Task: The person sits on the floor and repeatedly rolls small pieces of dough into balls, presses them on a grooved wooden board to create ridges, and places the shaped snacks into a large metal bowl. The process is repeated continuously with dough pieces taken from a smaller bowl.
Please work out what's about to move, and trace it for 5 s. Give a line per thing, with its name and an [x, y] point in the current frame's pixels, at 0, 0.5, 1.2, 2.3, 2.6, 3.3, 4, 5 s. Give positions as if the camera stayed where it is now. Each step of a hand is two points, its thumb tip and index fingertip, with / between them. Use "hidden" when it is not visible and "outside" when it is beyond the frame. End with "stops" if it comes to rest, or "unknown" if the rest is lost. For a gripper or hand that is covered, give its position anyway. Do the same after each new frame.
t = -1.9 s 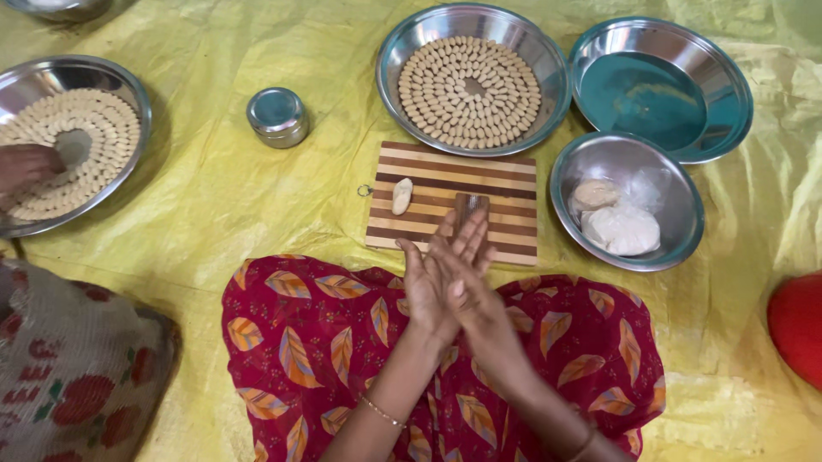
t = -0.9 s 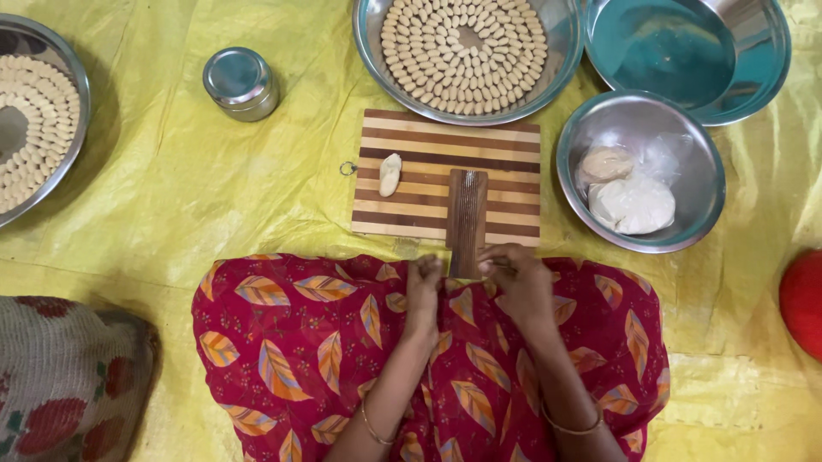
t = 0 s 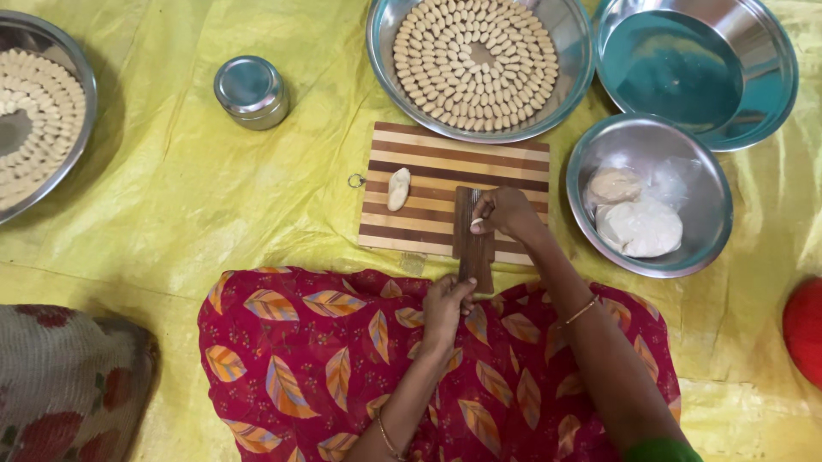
oblong lump of dough: [398, 189] [398, 189] [398, 189] [398, 189] [398, 189] [398, 189] [446, 238] [425, 227]
small dough piece: [478, 225] [473, 211] [466, 215] [509, 82] [507, 83] hidden hidden hidden
left hand: [472, 279]/[468, 293] [466, 283]/[462, 298] [473, 299]/[462, 297] [376, 169]/[387, 164] [375, 163]/[385, 160] [373, 163]/[383, 160] [467, 241]/[466, 241] [440, 223]/[438, 218]
right hand: [473, 233]/[479, 218] [476, 205]/[488, 195] [465, 214]/[472, 212] [514, 76]/[513, 72] [507, 78]/[502, 74] [484, 76]/[479, 78] [466, 238]/[468, 226] [503, 207]/[500, 202]

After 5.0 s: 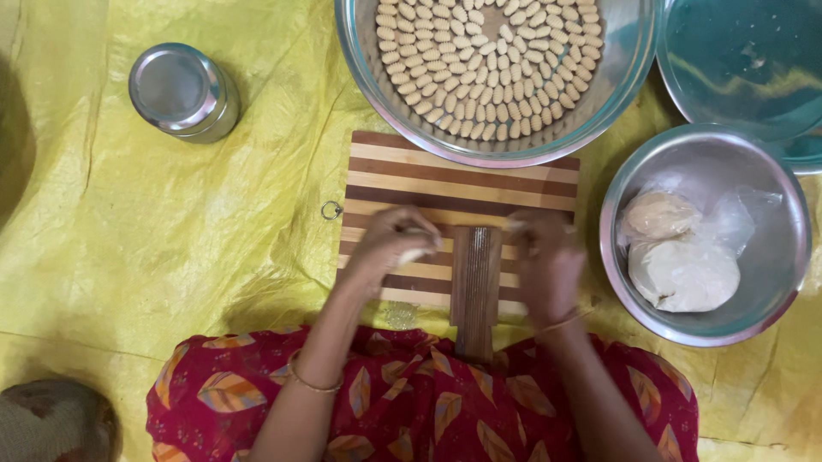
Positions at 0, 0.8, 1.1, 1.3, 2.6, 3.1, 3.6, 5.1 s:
oblong lump of dough: [412, 250] [384, 215] stops
small dough piece: [514, 226] [409, 250] [402, 274] hidden hidden hidden hidden hidden
left hand: [432, 243]/[429, 234] [429, 212]/[426, 172] [364, 202]/[431, 174] [383, 203]/[447, 175] [355, 201]/[437, 167] [367, 205]/[449, 174] [359, 205]/[443, 171] [377, 376]/[481, 330]
right hand: [513, 228]/[510, 223] [442, 258]/[431, 243] [415, 302]/[401, 255] [418, 308]/[396, 276] [417, 309]/[402, 261] [422, 315]/[404, 274] [412, 303]/[403, 270] outside

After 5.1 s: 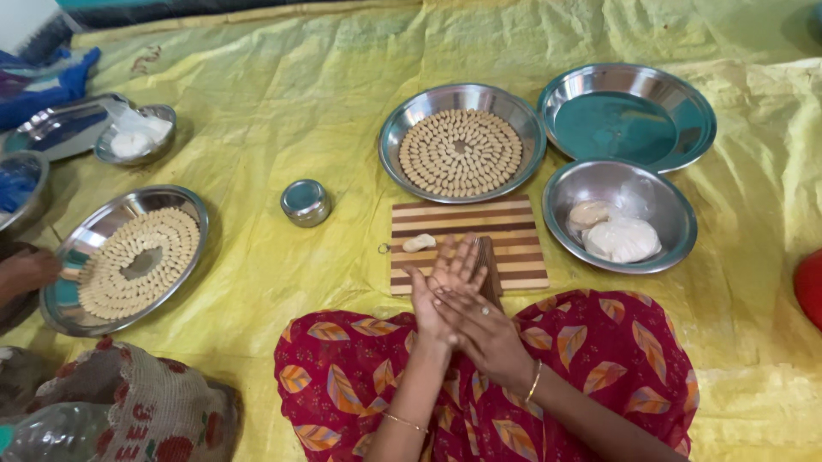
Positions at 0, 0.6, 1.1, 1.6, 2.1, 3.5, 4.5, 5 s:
grooved dark wooden board: [485, 277] [479, 280] [474, 279] [477, 282] [483, 289] [471, 269] stops
small dough piece: hidden [483, 263] [474, 263] [472, 248] [473, 245] [470, 230] [469, 150] hidden
left hand: [408, 264]/[456, 236] [483, 304]/[482, 310] [479, 299]/[479, 306] [481, 304]/[482, 312] [488, 318]/[481, 326] [377, 201]/[384, 201] [380, 190]/[389, 188] [379, 189]/[389, 186]
right hand: [458, 324]/[442, 303] [481, 267]/[482, 260] [472, 268]/[479, 254] [475, 234]/[480, 231] [474, 245]/[477, 241] [470, 226]/[473, 221] [478, 144]/[475, 145] [477, 139]/[476, 141]

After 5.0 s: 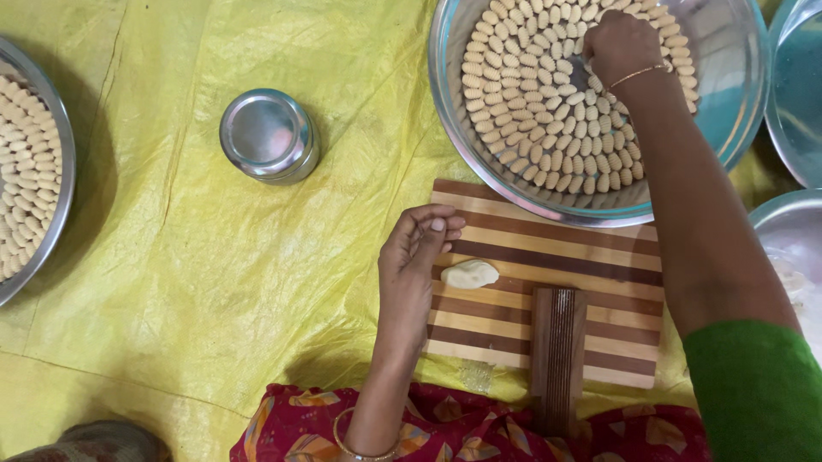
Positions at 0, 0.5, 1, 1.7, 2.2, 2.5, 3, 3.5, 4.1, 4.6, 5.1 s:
oblong lump of dough: [470, 275] [478, 274] [522, 333] [525, 378] [528, 368] [455, 291] [451, 299] stops
left hand: [437, 222]/[454, 212] [488, 289]/[476, 248] [530, 339]/[534, 316] [537, 369]/[538, 357] [541, 365]/[538, 357] [476, 296]/[471, 264] [537, 370]/[549, 308] [460, 406]/[525, 339] [431, 387]/[511, 344] [434, 413]/[499, 353] [432, 460]/[508, 368]
right hand: [596, 55]/[592, 60] [622, 161]/[616, 170] [560, 396]/[568, 359] [556, 383]/[549, 380] [586, 334]/[577, 325] [574, 325]/[580, 309] [537, 400]/[509, 395] [508, 386]/[544, 341] [437, 456]/[462, 397] [451, 435]/[486, 377] [443, 453]/[464, 391]

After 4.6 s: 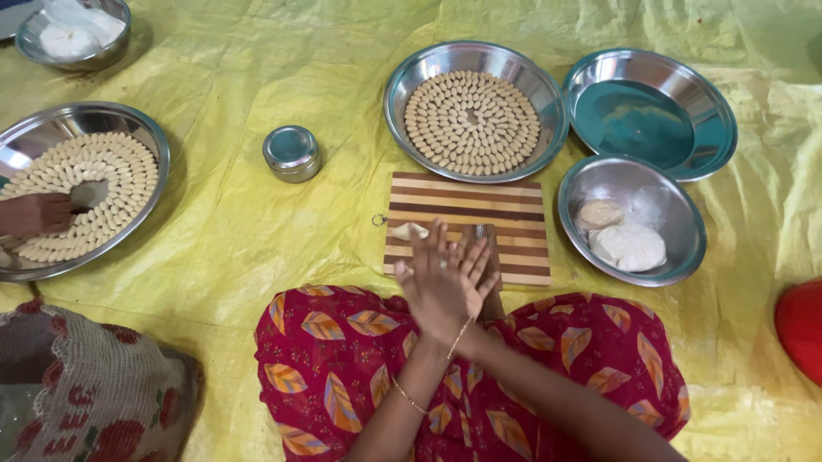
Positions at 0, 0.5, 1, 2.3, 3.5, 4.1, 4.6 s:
grooved dark wooden board: [487, 271] [487, 271] [487, 271] [483, 246] [486, 254] [486, 252] [484, 263]
small dough piece: hidden hidden hidden [488, 264] [479, 255] [480, 236] [477, 228]
left hand: [399, 267]/[437, 230] [395, 267]/[440, 229] [408, 266]/[443, 231] [472, 299]/[472, 264] [482, 287]/[485, 279] [476, 288]/[485, 279] [480, 325]/[485, 292]
right hand: [410, 274]/[428, 235] [404, 283]/[415, 242] [419, 279]/[430, 247] [491, 260]/[485, 266] [478, 258]/[481, 252] [483, 224]/[489, 221] [475, 230]/[486, 224]

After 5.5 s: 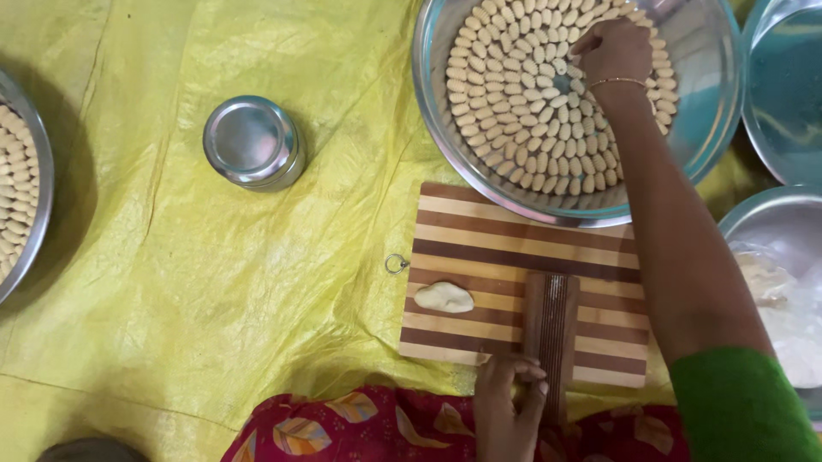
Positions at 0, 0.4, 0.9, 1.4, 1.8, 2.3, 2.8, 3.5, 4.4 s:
oblong lump of dough: [443, 298] [443, 298] [443, 298] [443, 298] [445, 296] [526, 368] [524, 376] [522, 373] [519, 358]
left hand: [540, 384]/[534, 376] [542, 386]/[537, 377] [542, 381]/[539, 374] [520, 365]/[518, 360] [465, 343]/[457, 322] [540, 376]/[532, 361] [542, 398]/[542, 383] [538, 374]/[539, 365] [544, 382]/[548, 368]
right hand: [580, 57]/[576, 52] [564, 71]/[576, 63] [581, 64]/[579, 62] [549, 140]/[546, 134] [469, 308]/[471, 292] [549, 403]/[547, 370] [555, 401]/[555, 393] [556, 387]/[556, 377] [562, 378]/[563, 369]

